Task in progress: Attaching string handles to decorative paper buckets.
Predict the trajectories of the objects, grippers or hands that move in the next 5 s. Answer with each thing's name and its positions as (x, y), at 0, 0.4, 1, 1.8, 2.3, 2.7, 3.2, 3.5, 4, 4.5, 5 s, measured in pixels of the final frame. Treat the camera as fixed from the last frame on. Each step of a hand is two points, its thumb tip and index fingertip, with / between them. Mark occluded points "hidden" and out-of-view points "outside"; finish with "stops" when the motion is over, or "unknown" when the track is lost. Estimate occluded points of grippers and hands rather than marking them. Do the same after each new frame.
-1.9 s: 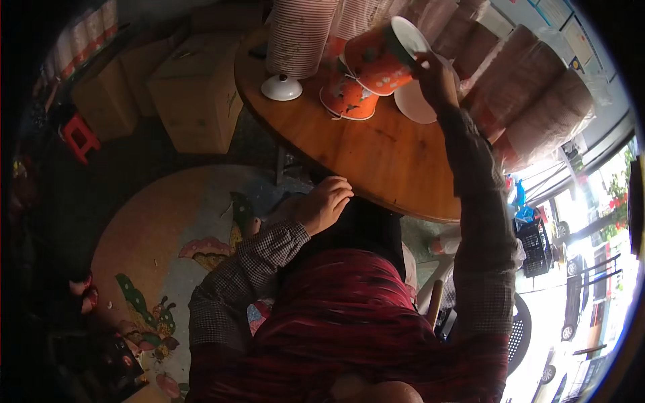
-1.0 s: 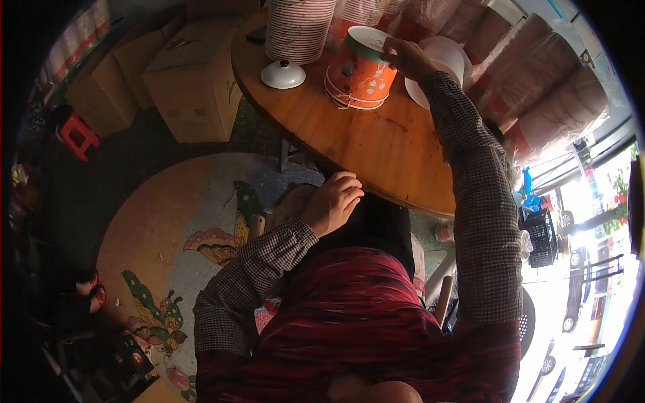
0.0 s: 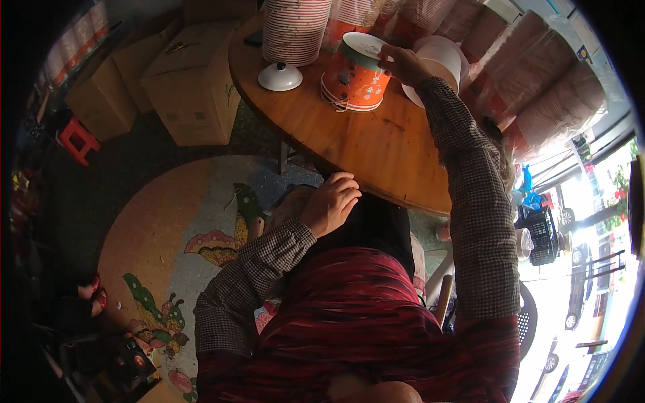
orange Halloween paper bucket: (434, 69) (434, 69) (434, 69) (480, 83) (475, 89) (492, 106) (432, 240) (396, 238) stops
left hand: (358, 200)/(361, 193) (354, 201)/(357, 194) (351, 198)/(356, 193) (346, 201)/(352, 195) (346, 204)/(351, 199) (351, 200)/(355, 195) (341, 198)/(343, 187) (346, 205)/(350, 191) (347, 200)/(350, 182) (387, 136)/(389, 129) (386, 134)/(387, 133)
right hand: (380, 65)/(385, 61) (379, 70)/(379, 62) (448, 79)/(451, 70) (459, 74)/(459, 70) (461, 75)/(455, 66) (473, 83)/(467, 70) (432, 188)/(421, 177) (424, 191)/(417, 184) (484, 174)/(482, 172) (459, 153)/(463, 143) (471, 155)/(472, 150)

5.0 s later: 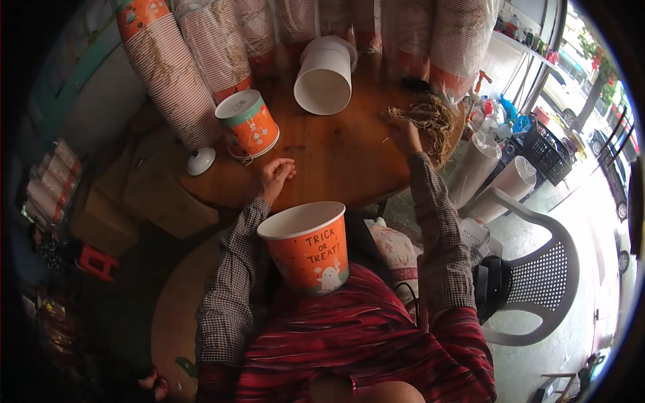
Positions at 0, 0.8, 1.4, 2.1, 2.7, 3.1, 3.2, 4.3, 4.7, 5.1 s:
piece of tan twine: (391, 136) (337, 145) (342, 145) (342, 153) (347, 151) stops
bundle of tan twine strings: (429, 121) (388, 128) (420, 118) stops
left hand: (290, 162)/(294, 160) (277, 159)/(278, 155) (282, 160)/(281, 168) (279, 162)/(283, 170) (285, 159)/(284, 164) (271, 154)/(278, 164) (271, 153)/(279, 163) (283, 162)/(281, 165) (283, 163)/(283, 162) (280, 157)/(280, 168)
right hand: (389, 127)/(389, 121) (292, 159)/(292, 157) (304, 160)/(307, 154) (338, 131)/(336, 125) (289, 168)/(291, 163) (291, 166)/(292, 164) (291, 166)/(292, 163) (289, 168)/(290, 162) stops

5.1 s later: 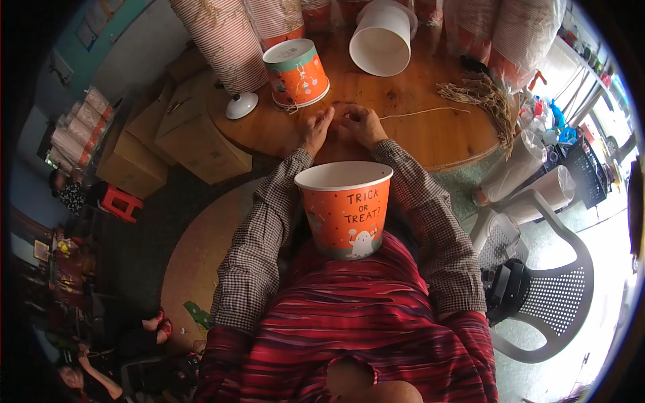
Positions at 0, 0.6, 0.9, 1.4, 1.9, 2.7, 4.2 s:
left hand: (333, 108)/(330, 120) (335, 114)/(335, 117) (336, 116)/(335, 117) (337, 113)/(338, 119) (336, 115)/(336, 118) (337, 116)/(337, 117) (305, 160)/(313, 150)
right hand: (341, 121)/(342, 110) (340, 121)/(344, 116) (340, 121)/(345, 116) (344, 115)/(345, 114) (343, 118)/(345, 116) (345, 117)/(347, 116) (374, 128)/(375, 131)

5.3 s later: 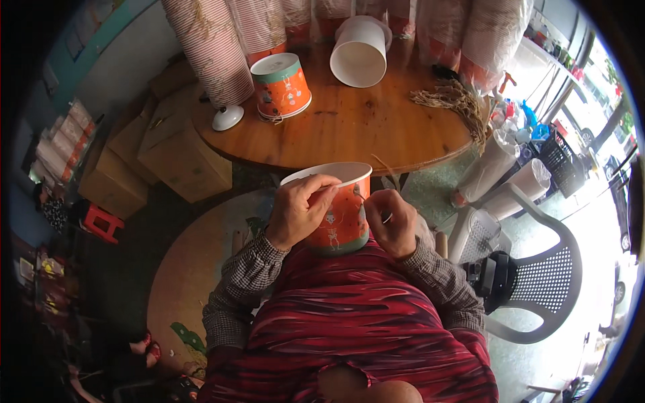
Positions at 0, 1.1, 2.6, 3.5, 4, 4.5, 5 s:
orange Halloween paper bucket: (333, 209) (338, 205) (348, 210) (349, 207) (349, 208) (350, 208) (354, 209)
piece of tan twine: (381, 179) (378, 211) (372, 204) (367, 197) (360, 184) (362, 180) (371, 182)
left hand: (335, 190)/(336, 181) (346, 197)/(348, 190) (362, 197)/(362, 197) (361, 173)/(353, 178) (363, 174)/(356, 175) (364, 171)/(358, 168) (364, 180)/(365, 175)
right hand: (372, 202)/(375, 201) (369, 215)/(373, 209) (368, 213)/(374, 187) (372, 207)/(372, 184) (365, 187)/(365, 180) (361, 185)/(364, 178) (375, 178)/(373, 169)

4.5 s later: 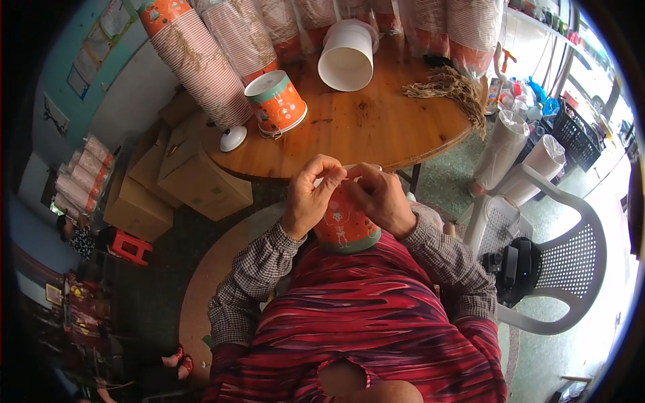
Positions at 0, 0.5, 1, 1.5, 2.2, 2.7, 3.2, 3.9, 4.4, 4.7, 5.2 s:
orange Halloween paper bucket: (346, 210) (350, 210) (354, 207) (357, 208) (358, 207) (358, 217) (359, 214) (363, 206) (364, 212) stops
piece of tan twine: (349, 180) (358, 181) (367, 182) (357, 178) (360, 174) (364, 178) (377, 180) (398, 224) (400, 229) (397, 226) (357, 184)
left hand: (347, 171)/(343, 170) (351, 181)/(353, 175) (343, 170)/(346, 171) (355, 176)/(359, 179) (353, 177)/(359, 181) (351, 185)/(355, 178) (350, 186)/(349, 186) (362, 177)/(368, 174) (362, 179)/(368, 176) (357, 177)/(361, 177) (350, 175)/(353, 176)
right hand: (350, 185)/(353, 178) (360, 177)/(358, 169) (391, 181)/(390, 174) (367, 162)/(365, 157) (369, 171)/(366, 167) (366, 158)/(371, 157) (382, 158)/(388, 157) (359, 167)/(366, 168) (363, 165)/(368, 176) (367, 174)/(366, 182) (367, 180)/(368, 181)

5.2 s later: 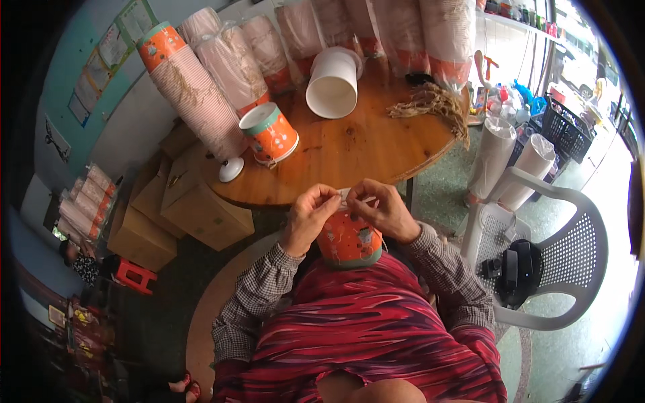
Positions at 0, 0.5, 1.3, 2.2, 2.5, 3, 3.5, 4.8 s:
piece of tan twine: (345, 204) (347, 200) (344, 196) (340, 207) (343, 206) (344, 192) (343, 198) (359, 153)
left hand: (338, 195)/(341, 197) (340, 197)/(345, 198) (338, 195)/(344, 195) (338, 190)/(332, 192) (336, 191)/(328, 191) (346, 198)/(343, 195) (335, 187)/(337, 185) (341, 210)/(338, 204)
right hand: (353, 199)/(355, 199) (355, 197)/(354, 197) (350, 202)/(351, 198) (357, 212)/(356, 207) (357, 214)/(357, 209) (352, 188)/(353, 187) (353, 198)/(354, 191) (376, 116)/(370, 123)

